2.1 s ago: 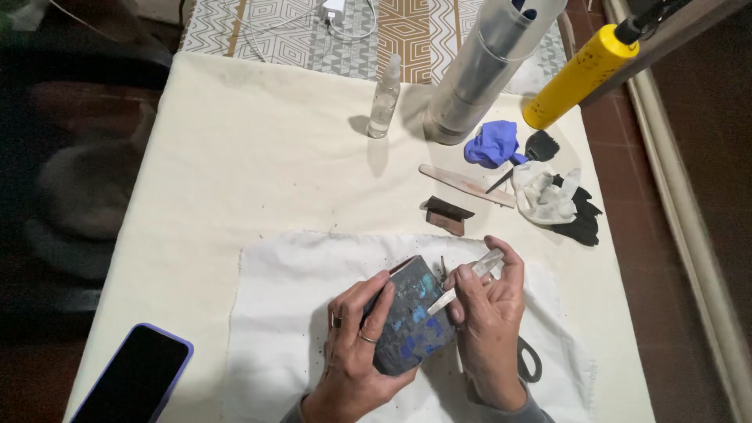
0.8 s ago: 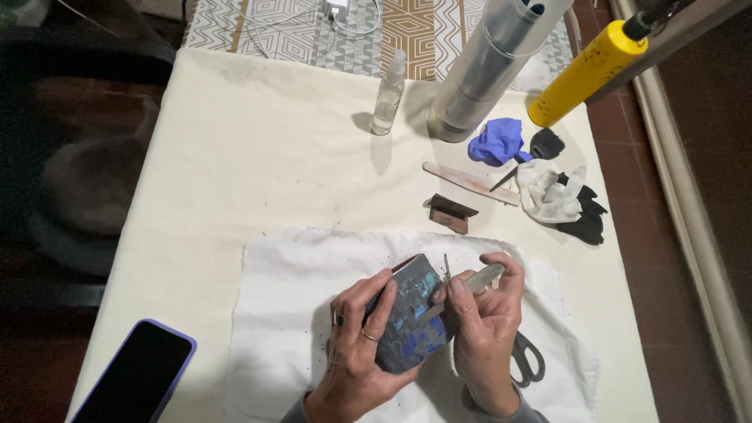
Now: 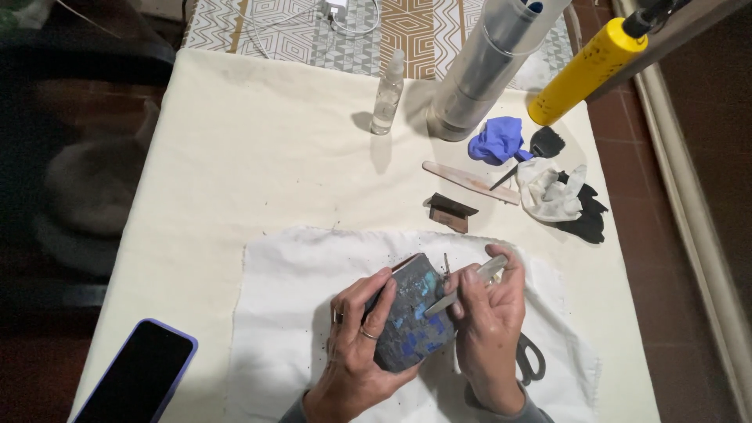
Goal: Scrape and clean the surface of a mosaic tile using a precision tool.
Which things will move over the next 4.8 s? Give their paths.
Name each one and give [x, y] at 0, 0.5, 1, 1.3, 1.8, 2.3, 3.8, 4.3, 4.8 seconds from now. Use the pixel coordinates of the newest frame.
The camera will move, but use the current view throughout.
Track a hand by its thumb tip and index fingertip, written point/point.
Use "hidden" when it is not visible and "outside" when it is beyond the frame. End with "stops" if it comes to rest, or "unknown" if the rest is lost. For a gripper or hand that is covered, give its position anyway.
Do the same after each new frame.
flat metal scraping tool: [465, 286] [460, 288] [469, 285] [469, 285] [473, 285] [545, 314] [456, 383] [443, 355] [443, 355]
left hand: [427, 349]/[394, 282] [426, 351]/[396, 283] [426, 352]/[395, 282] [429, 353]/[395, 282] [429, 353]/[396, 283] [437, 341]/[391, 260] [428, 366]/[406, 286] [413, 364]/[409, 286] [414, 365]/[411, 284]
right hand: [467, 273]/[488, 243] [457, 277]/[480, 242] [468, 275]/[498, 237] [465, 272]/[496, 239] [478, 275]/[504, 251] [535, 312]/[539, 299] [445, 400]/[452, 402] [431, 384]/[437, 373] [428, 381]/[432, 378]

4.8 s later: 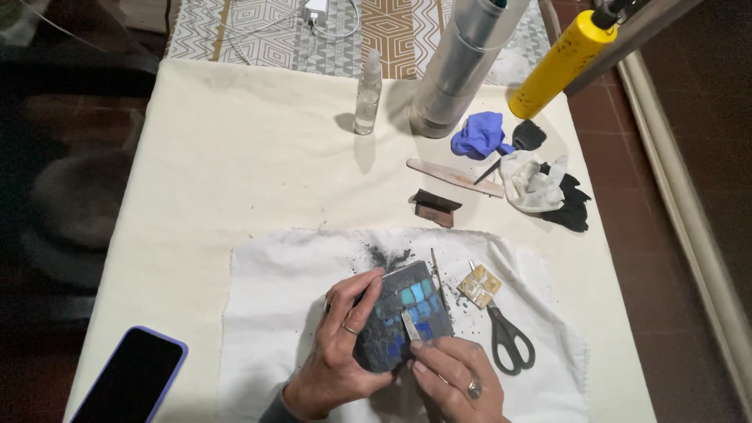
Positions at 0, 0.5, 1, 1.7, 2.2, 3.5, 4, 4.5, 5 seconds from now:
flat metal scraping tool: [423, 350] [426, 349] [424, 339] [435, 354] [431, 354] [437, 343] [442, 341] [441, 342] [426, 346]
right hand: [409, 376]/[413, 374] [413, 382]/[418, 372] [408, 370]/[418, 360] [420, 361]/[425, 355] [411, 365]/[420, 356] [421, 348]/[426, 341] [428, 345]/[434, 335] [424, 346]/[432, 338] [409, 365]/[417, 353]

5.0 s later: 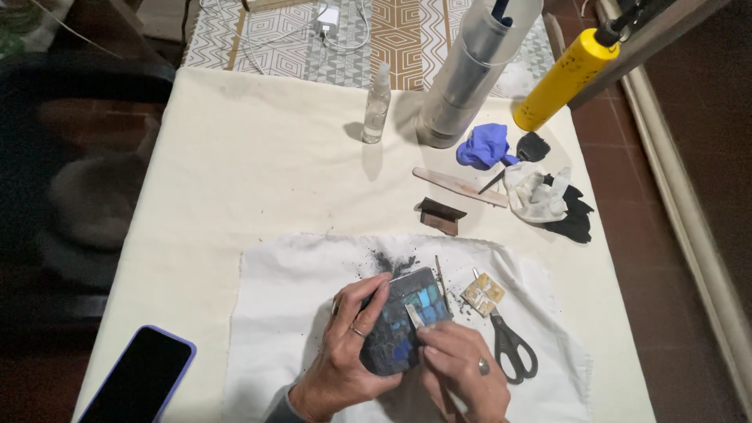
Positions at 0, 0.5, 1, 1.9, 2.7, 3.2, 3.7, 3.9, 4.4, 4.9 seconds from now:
flat metal scraping tool: [431, 349] [440, 355] [449, 359] [439, 354] [441, 363] [439, 361] [482, 302] [467, 292] [459, 277] [461, 277]
right hand: [414, 367]/[422, 356] [422, 372]/[436, 365] [429, 364]/[438, 355] [422, 356]/[430, 354] [424, 370]/[433, 363] [420, 368]/[429, 360] [481, 307]/[489, 287] [478, 285]/[482, 259] [467, 267]/[490, 245] [466, 266]/[494, 241]

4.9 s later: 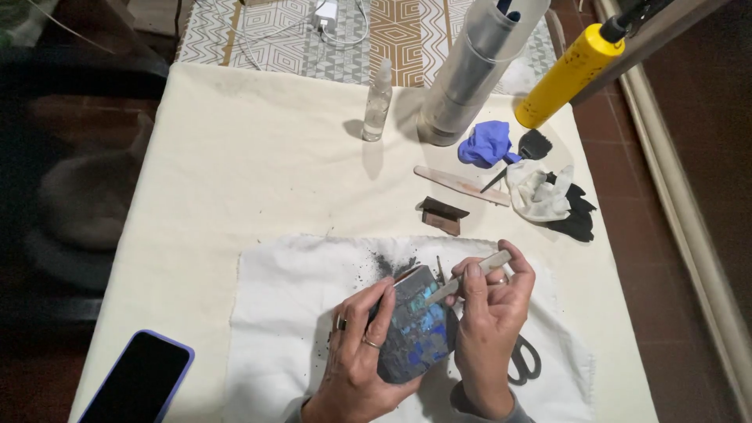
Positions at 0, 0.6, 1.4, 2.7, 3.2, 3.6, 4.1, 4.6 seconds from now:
right hand: [472, 267]/[500, 241] [472, 270]/[496, 244] [476, 273]/[505, 249] [460, 274]/[490, 243] [475, 270]/[505, 241] [461, 274]/[488, 243] [457, 278]/[487, 246] [457, 279]/[487, 249]

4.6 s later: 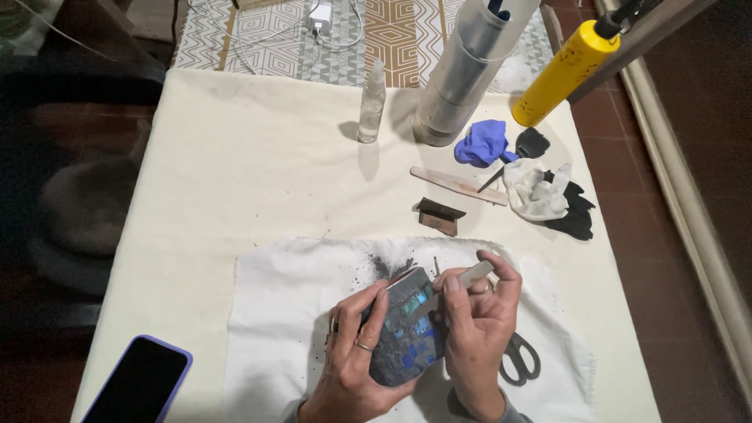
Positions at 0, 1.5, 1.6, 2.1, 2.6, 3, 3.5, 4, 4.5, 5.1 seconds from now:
dark gray pot with blue mosaic tiles: [402, 327] [403, 327] [402, 327] [404, 326] [410, 327] [418, 327] [424, 325] [402, 328] [392, 326] [393, 327]
flat metal scraping tool: [451, 293] [448, 283] [448, 284] [454, 284] [465, 282] [525, 284] [527, 295] [480, 349] [443, 365] [433, 363]
left hand: [423, 366]/[389, 289] [421, 364]/[388, 290] [421, 366]/[388, 288] [422, 366]/[389, 290] [422, 376]/[391, 286] [410, 363]/[410, 283] [428, 362]/[404, 289] [416, 373]/[392, 294] [414, 371]/[386, 297] [404, 368]/[385, 298]
right hand: [450, 281]/[480, 250] [451, 277]/[479, 251] [448, 276]/[476, 249] [457, 275]/[488, 251] [472, 271]/[498, 247] [545, 275]/[570, 255] [544, 293]/[534, 281] [487, 362]/[493, 352] [442, 371]/[456, 374] [426, 381]/[444, 377]

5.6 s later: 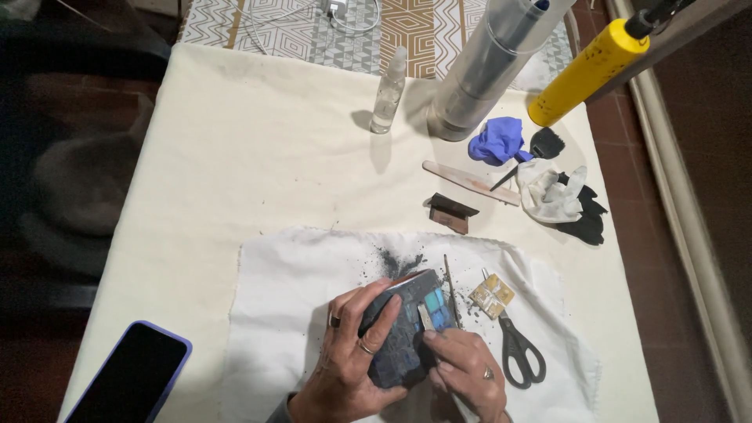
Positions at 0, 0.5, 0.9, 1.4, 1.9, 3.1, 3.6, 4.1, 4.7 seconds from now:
flat metal scraping tool: [444, 362] [475, 372] [458, 368] [459, 356] [456, 355] [447, 357] [443, 355] [444, 371] [441, 357]
left hand: [412, 378]/[405, 302] [426, 373]/[403, 297] [424, 370]/[404, 298] [421, 372]/[404, 298] [421, 369]/[404, 297] [411, 374]/[404, 300] [415, 374]/[403, 298] stops
right hand: [431, 373]/[441, 368] [474, 379]/[488, 376] [454, 383]/[469, 377] [446, 369]/[455, 362] [447, 370]/[455, 363] [435, 373]/[444, 367] [435, 372]/[442, 366] [442, 386]/[453, 385] [433, 371]/[442, 366]

